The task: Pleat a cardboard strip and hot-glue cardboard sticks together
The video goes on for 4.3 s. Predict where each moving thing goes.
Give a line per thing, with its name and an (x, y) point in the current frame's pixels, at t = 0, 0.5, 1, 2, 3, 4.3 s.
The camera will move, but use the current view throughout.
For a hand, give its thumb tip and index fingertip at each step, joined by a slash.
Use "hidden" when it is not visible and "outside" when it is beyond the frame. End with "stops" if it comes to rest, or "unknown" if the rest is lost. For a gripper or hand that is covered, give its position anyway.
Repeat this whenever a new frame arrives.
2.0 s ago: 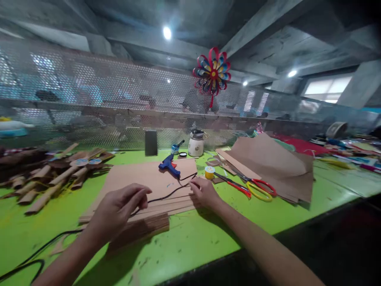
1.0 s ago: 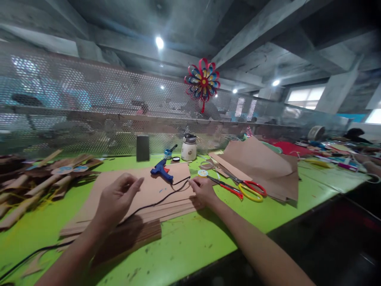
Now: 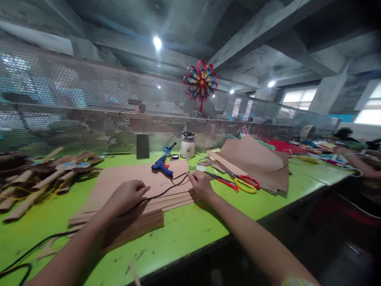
blue hot glue gun with black cord: (161, 166) (161, 166) (161, 166) (158, 165) (162, 149) (79, 166)
left hand: (138, 189)/(132, 196) (138, 199)/(135, 200) (134, 201)/(134, 204) (123, 198)/(127, 201) (84, 176)/(89, 180) unknown
right hand: (177, 176)/(178, 183) (179, 177)/(178, 179) (179, 177)/(178, 180) (151, 174)/(155, 172) (153, 161)/(157, 168) (62, 184)/(75, 181)

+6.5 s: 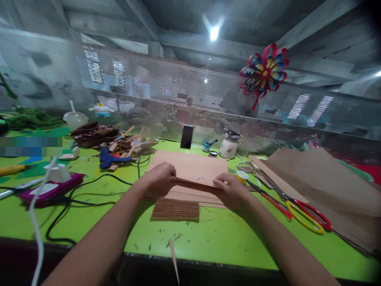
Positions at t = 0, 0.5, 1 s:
right hand: (204, 183)/(204, 185) (220, 199)/(214, 187) (221, 195)/(220, 194)

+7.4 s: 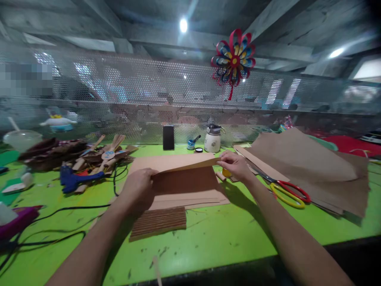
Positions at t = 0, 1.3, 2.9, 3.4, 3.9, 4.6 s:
large tan cardboard sheet with a blue mark: (174, 162) (181, 150) (183, 146) (184, 149) (187, 161) (181, 185)
left hand: (140, 186)/(150, 179) (131, 168)/(141, 161) (115, 165)/(125, 153) (123, 174)/(138, 160) (135, 178)/(146, 175) unknown
right hand: (207, 164)/(212, 167) (193, 138)/(190, 139) unknown

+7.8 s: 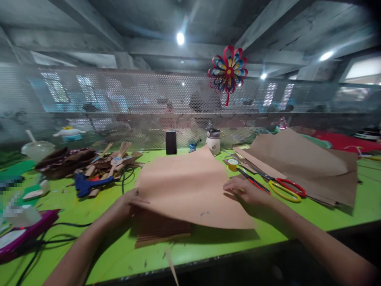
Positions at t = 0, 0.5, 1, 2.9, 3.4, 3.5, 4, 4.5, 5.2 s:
large tan cardboard sheet with a blue mark: (183, 187) (182, 179) (180, 176) (177, 179) (172, 182) (172, 183) (172, 183) (177, 181) (179, 181)
left hand: (139, 204)/(141, 202) (138, 204)/(136, 206) (135, 194)/(128, 200) (129, 199)/(123, 210) (127, 201)/(118, 213) (126, 202)/(118, 216) (126, 203)/(118, 216) (128, 201)/(120, 212) (127, 201)/(121, 211)
right hand: (219, 193)/(214, 192) (233, 211)/(221, 207) (211, 179)/(219, 188) (207, 180)/(216, 188) (208, 183)/(213, 191) stops

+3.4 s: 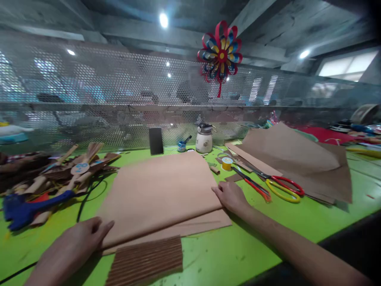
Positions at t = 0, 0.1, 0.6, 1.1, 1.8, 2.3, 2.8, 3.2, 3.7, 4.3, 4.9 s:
large tan cardboard sheet with a blue mark: (160, 191) (160, 191) (160, 191) (167, 189) (169, 189) (163, 188) (163, 188) (164, 188) (165, 188) (168, 187) (164, 188)
left hand: (99, 222)/(86, 242) (99, 224)/(87, 244) (98, 225)/(86, 244) (100, 224)/(88, 241) (98, 226)/(90, 239) (100, 222)/(90, 239) (98, 221)/(90, 237) stops
right hand: (203, 189)/(208, 196) (203, 189)/(208, 196) (203, 189)/(208, 196) (203, 191)/(209, 197) (202, 191)/(209, 197) (203, 189)/(209, 194) (203, 188)/(206, 191) (203, 188)/(206, 190) (203, 188)/(206, 191) (202, 190)/(206, 187) (204, 189)/(205, 190)

